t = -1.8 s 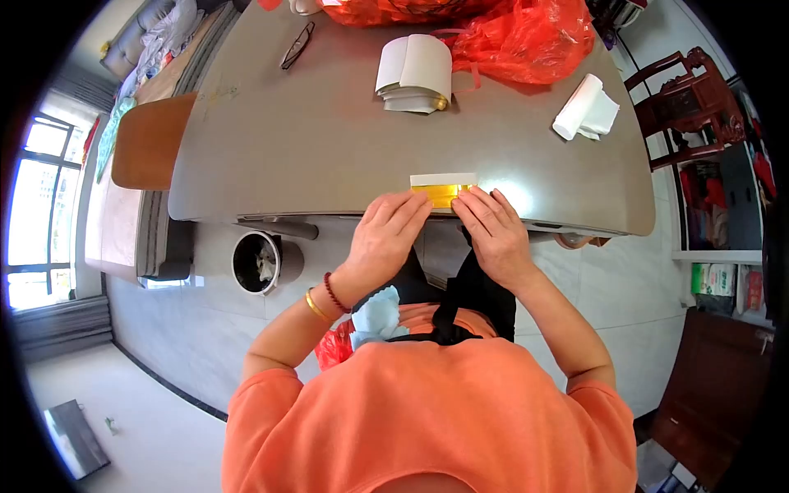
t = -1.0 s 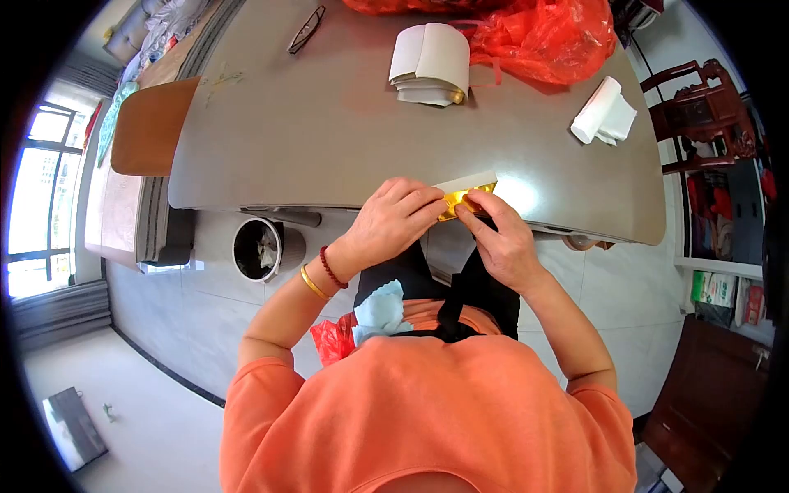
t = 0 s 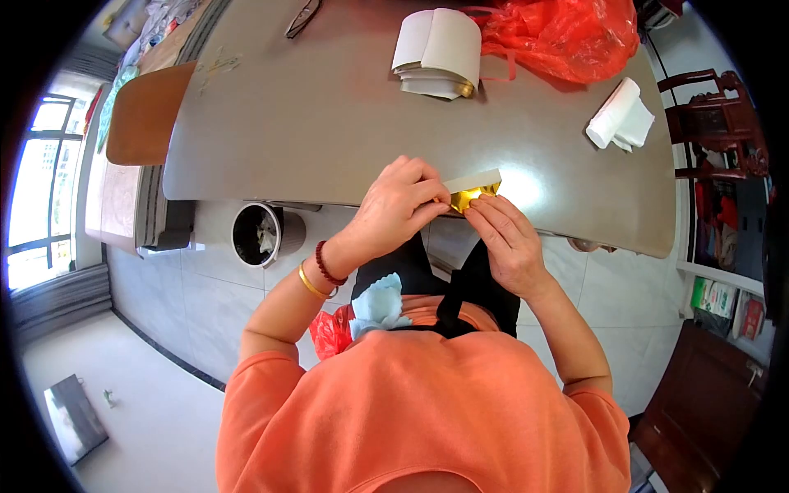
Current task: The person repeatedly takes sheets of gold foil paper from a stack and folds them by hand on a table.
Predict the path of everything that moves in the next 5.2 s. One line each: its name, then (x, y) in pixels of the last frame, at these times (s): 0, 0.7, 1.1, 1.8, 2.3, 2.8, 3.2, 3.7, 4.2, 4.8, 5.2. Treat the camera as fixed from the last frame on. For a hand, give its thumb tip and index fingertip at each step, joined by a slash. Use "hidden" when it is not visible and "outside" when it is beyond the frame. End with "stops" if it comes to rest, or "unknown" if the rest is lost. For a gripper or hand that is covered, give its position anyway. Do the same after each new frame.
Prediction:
gold foil paper sheet: (469, 192) (469, 193) (469, 193) (469, 194) (466, 196) (468, 196) (474, 198) (482, 217) (485, 217) (501, 207) (500, 206)
left hand: (441, 206)/(438, 198) (450, 198)/(444, 185) (447, 198)/(441, 191) (447, 196)/(444, 190) (445, 188)/(441, 173) (451, 197)/(447, 177) (456, 191)/(458, 174) (454, 233)/(463, 216) (452, 225)/(467, 201) (477, 209)/(472, 220) (477, 209)/(478, 224)
right hand: (483, 234)/(469, 210) (479, 234)/(464, 211) (483, 232)/(468, 209) (478, 237)/(463, 214) (481, 230)/(467, 211) (490, 196)/(489, 175) (491, 193)/(493, 178) (511, 224)/(501, 211) (511, 223)/(506, 204) (511, 228)/(502, 207) (506, 225)/(499, 208)

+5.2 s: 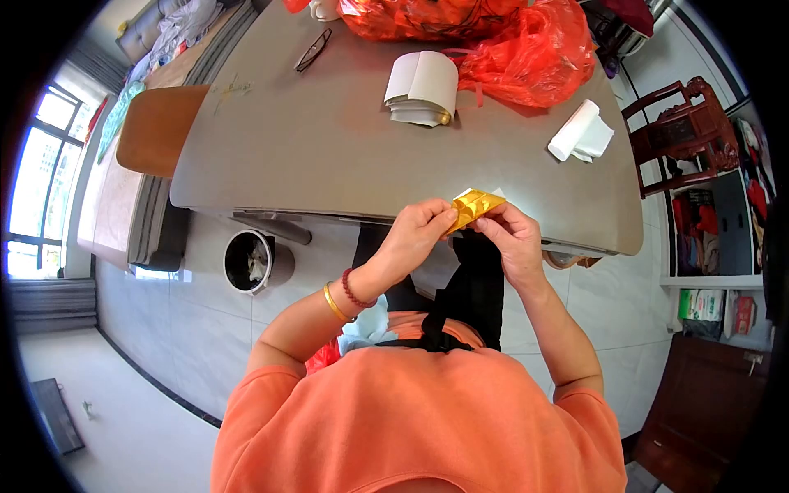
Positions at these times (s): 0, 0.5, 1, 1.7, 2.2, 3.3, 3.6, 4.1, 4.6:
gold foil paper sheet: (472, 207) (473, 206) (470, 206) (463, 203) (461, 214) (447, 198) outside hidden hidden
left hand: (453, 211)/(455, 226) (454, 210)/(454, 227) (453, 212)/(442, 216) (437, 202)/(448, 178) (438, 211)/(456, 190) (429, 191)/(438, 170) (356, 159)/(354, 141) (356, 158)/(356, 144) (360, 162)/(359, 149)
right hand: (478, 221)/(472, 208) (477, 221)/(470, 211) (489, 207)/(492, 200) (482, 209)/(490, 217) (474, 215)/(486, 226) (459, 197)/(482, 208) outside (419, 110)/(415, 70) (429, 106)/(426, 90)

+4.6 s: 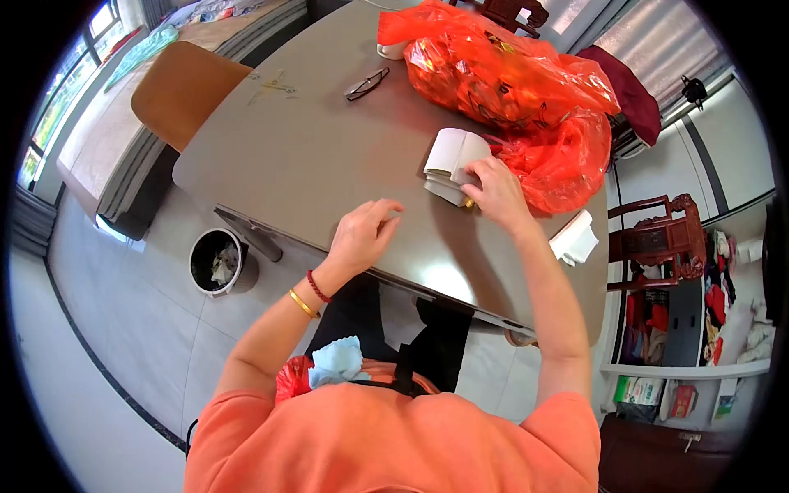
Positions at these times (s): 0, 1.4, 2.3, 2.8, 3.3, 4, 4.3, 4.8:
gold foil paper sheet: (470, 158) (450, 263) (448, 260) (450, 260) (453, 260) (451, 259) (452, 259) (460, 279)
left hand: (394, 221)/(396, 209) (428, 268)/(432, 258) (442, 300)/(461, 265) (442, 302)/(463, 268) (440, 301)/(460, 270) (429, 296)/(440, 265) (426, 295)/(439, 261) (424, 294)/(432, 267)
right hand: (464, 188)/(466, 172) (468, 267)/(471, 262) (473, 253)/(472, 244) (477, 252)/(473, 246) (466, 294)/(468, 275) (461, 304)/(466, 277) (464, 305)/(467, 278) (472, 301)/(478, 297)

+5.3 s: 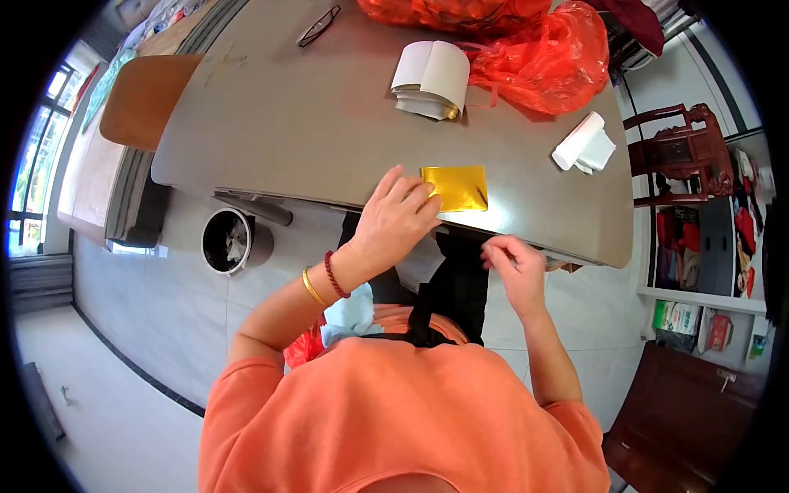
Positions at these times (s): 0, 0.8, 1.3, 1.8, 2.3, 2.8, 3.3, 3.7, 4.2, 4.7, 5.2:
gold foil paper sheet: (454, 190) (451, 196) (450, 194) (451, 196) (454, 195) (452, 193) (450, 190) (448, 190) (444, 189) (441, 223) (455, 212)
left hand: (432, 222)/(436, 200) (433, 222)/(437, 198) (434, 210)/(437, 192) (439, 195)/(432, 186) (442, 188)/(438, 181) (445, 236)/(456, 191) (454, 227)/(469, 186) (425, 227)/(430, 179) (444, 242)/(460, 199) (404, 237)/(404, 181) (448, 211)/(474, 172)
right hand: (485, 248)/(483, 242) (468, 227)/(467, 200) (465, 216)/(466, 197) (462, 206)/(466, 193) (468, 192)/(473, 187) (469, 197)/(478, 176) (471, 232)/(477, 194) (449, 236)/(454, 192) (467, 231)/(473, 189) (461, 229)/(470, 215) (488, 242)/(496, 224)

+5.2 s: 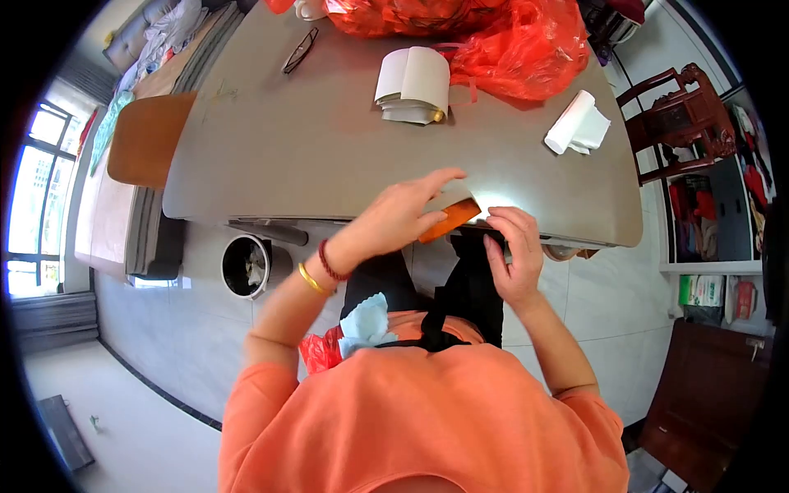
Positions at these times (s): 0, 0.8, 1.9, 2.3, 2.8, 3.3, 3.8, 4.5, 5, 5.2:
gold foil paper sheet: (449, 212) (434, 190) (436, 195) (437, 195) (442, 196) (438, 197) (437, 202) (437, 198) stops
left hand: (442, 212)/(461, 170) (426, 226)/(444, 202) (424, 235)/(448, 209) (425, 232)/(450, 205) (424, 230)/(450, 207) (432, 236)/(447, 215) (410, 224)/(418, 209) (418, 204)/(411, 197) (415, 201)/(407, 192) (410, 195)/(403, 183)
right hand: (486, 237)/(490, 219) (465, 221)/(461, 208) (459, 200)/(466, 196) (474, 214)/(466, 204) (476, 219)/(466, 205) (458, 233)/(445, 205) (455, 234)/(442, 212) (451, 240)/(431, 216) (446, 238)/(432, 216) (445, 233)/(433, 216)

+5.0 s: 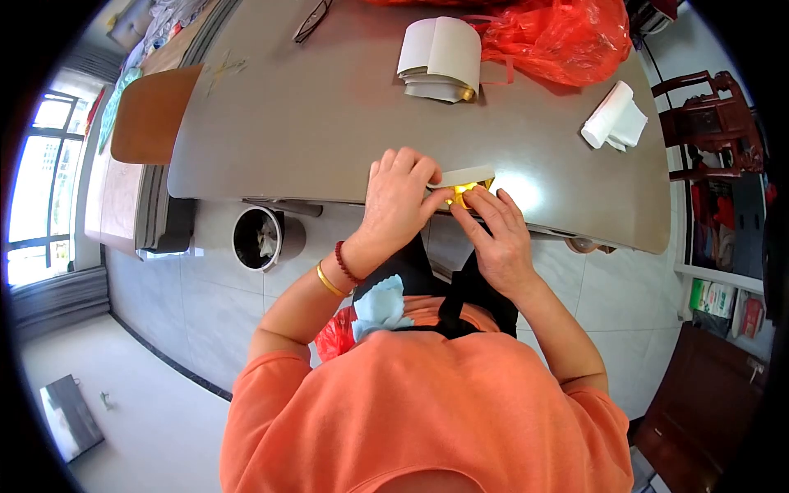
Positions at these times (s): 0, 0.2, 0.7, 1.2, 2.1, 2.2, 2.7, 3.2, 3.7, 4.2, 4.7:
gold foil paper sheet: (461, 187) (459, 186) (462, 190) (468, 202) (482, 199) (494, 200) (492, 203) (493, 207) (493, 205) (492, 206) (483, 204)
left hand: (441, 188)/(432, 178) (435, 181)/(427, 167) (445, 187)/(439, 170) (438, 224)/(447, 203) (457, 207)/(455, 201) (463, 208)/(463, 209) (471, 211)/(476, 220) (471, 215)/(478, 226) (471, 212)/(479, 225) (466, 214)/(464, 208) (462, 206)/(456, 182)
right hand: (472, 230)/(458, 205) (471, 225)/(459, 206) (484, 178)/(478, 165) (496, 205)/(482, 190) (507, 210)/(505, 197) (513, 209)/(506, 201) (505, 216)/(497, 202) (496, 224)/(490, 212) (490, 229)/(490, 220) (509, 212)/(513, 200) (508, 213)/(514, 215)

